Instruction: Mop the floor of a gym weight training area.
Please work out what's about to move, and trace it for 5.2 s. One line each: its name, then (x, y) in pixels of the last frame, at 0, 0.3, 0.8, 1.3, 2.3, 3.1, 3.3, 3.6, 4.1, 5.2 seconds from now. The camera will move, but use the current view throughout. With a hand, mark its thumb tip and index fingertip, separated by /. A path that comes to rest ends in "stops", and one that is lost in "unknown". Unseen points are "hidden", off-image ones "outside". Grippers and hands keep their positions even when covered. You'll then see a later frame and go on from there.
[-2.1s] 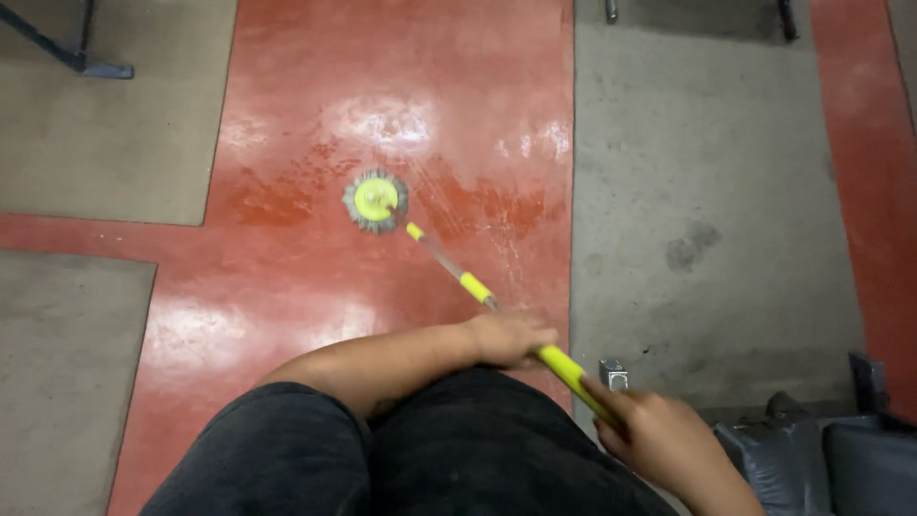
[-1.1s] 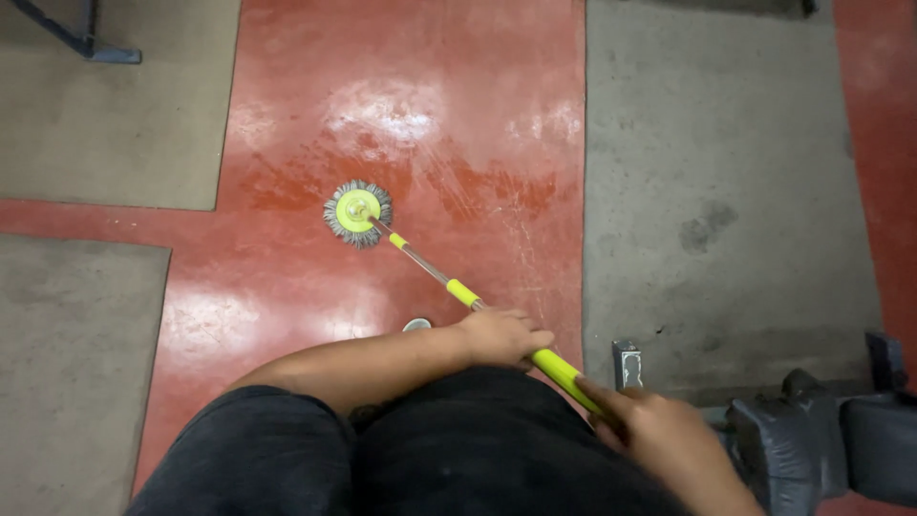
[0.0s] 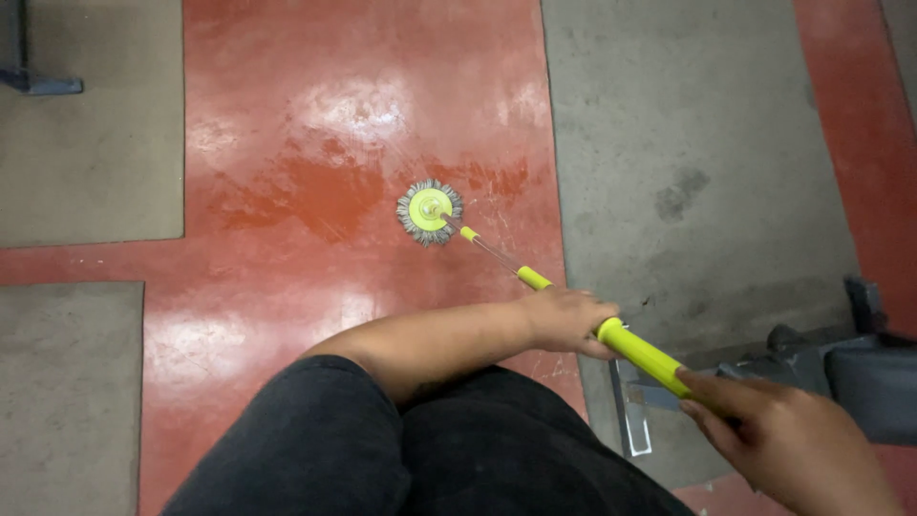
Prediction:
yellow-green spin mop: (532, 278) (492, 259) (422, 242) (354, 278) (307, 304) (358, 313) (322, 317) (274, 312) (475, 321) (441, 345)
left hand: (613, 361)/(608, 333) (563, 340)/(557, 318) (482, 300)/(476, 290) (435, 310)/(433, 298) (395, 320)/(384, 291) (470, 339)/(451, 322) (424, 331)/(412, 317) (356, 313)/(334, 301) (565, 340)/(538, 300) (501, 345)/(479, 333)
right hand: (692, 414)/(688, 376) (614, 381)/(617, 346) (537, 355)/(516, 322) (510, 345)/(475, 320) (444, 353)/(424, 329) (520, 363)/(498, 329) (463, 367)/(443, 331) (399, 351)/(383, 332) (651, 391)/(622, 349) (573, 379)/(551, 364)

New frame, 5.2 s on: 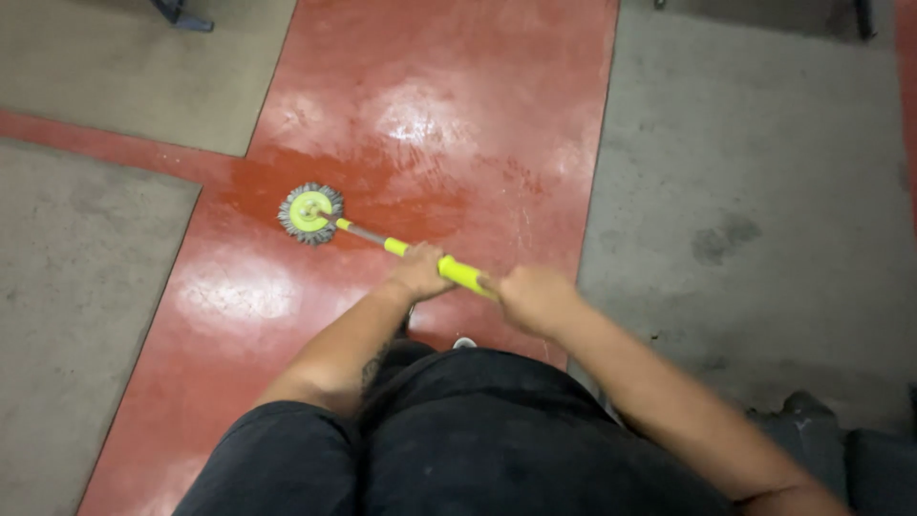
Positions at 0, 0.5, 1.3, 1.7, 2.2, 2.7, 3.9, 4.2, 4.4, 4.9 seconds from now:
yellow-green spin mop: (397, 248) (444, 313) (240, 273) (278, 316) (199, 303) (255, 344) (301, 340) (260, 347) (232, 355) (336, 415)
left hand: (461, 280)/(446, 268) (546, 367)/(530, 347) (321, 300)/(306, 270) (385, 351)/(374, 324) (294, 312)/(284, 300) (362, 364)/(358, 334) (404, 388)/(395, 350) (368, 380)/(356, 348) (327, 381)/(318, 356) (444, 461)/(436, 427)
right hand: (502, 298)/(488, 283) (603, 395)/(580, 351) (334, 321)/(321, 305) (403, 387)/(385, 349) (299, 339)/(290, 330) (381, 405)/(349, 370) (431, 433)/(427, 384) (362, 427)/(353, 385) (334, 416)/(324, 394) (491, 496)/(475, 451)

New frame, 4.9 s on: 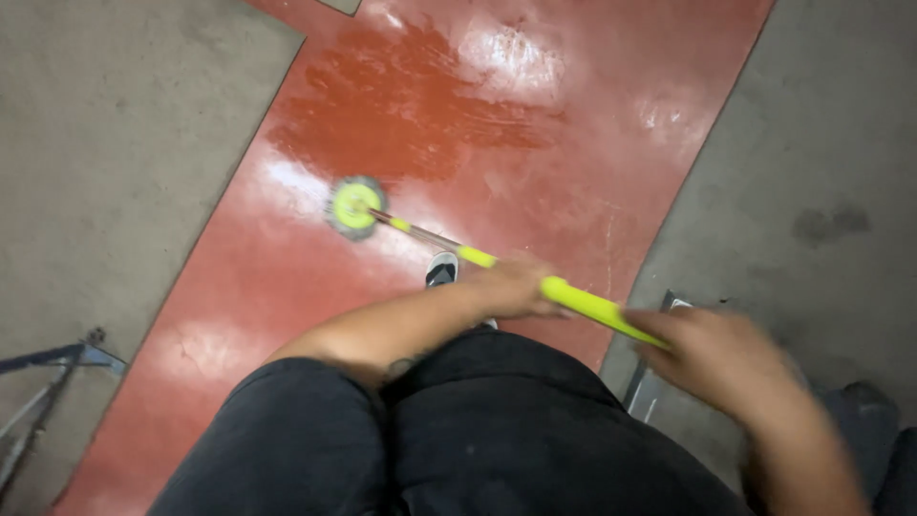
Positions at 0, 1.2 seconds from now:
yellow-green spin mop: (476, 258) (427, 256)
left hand: (568, 325)/(557, 299) (512, 290)/(502, 274)
right hand: (636, 353)/(622, 314) (568, 318)/(555, 298)

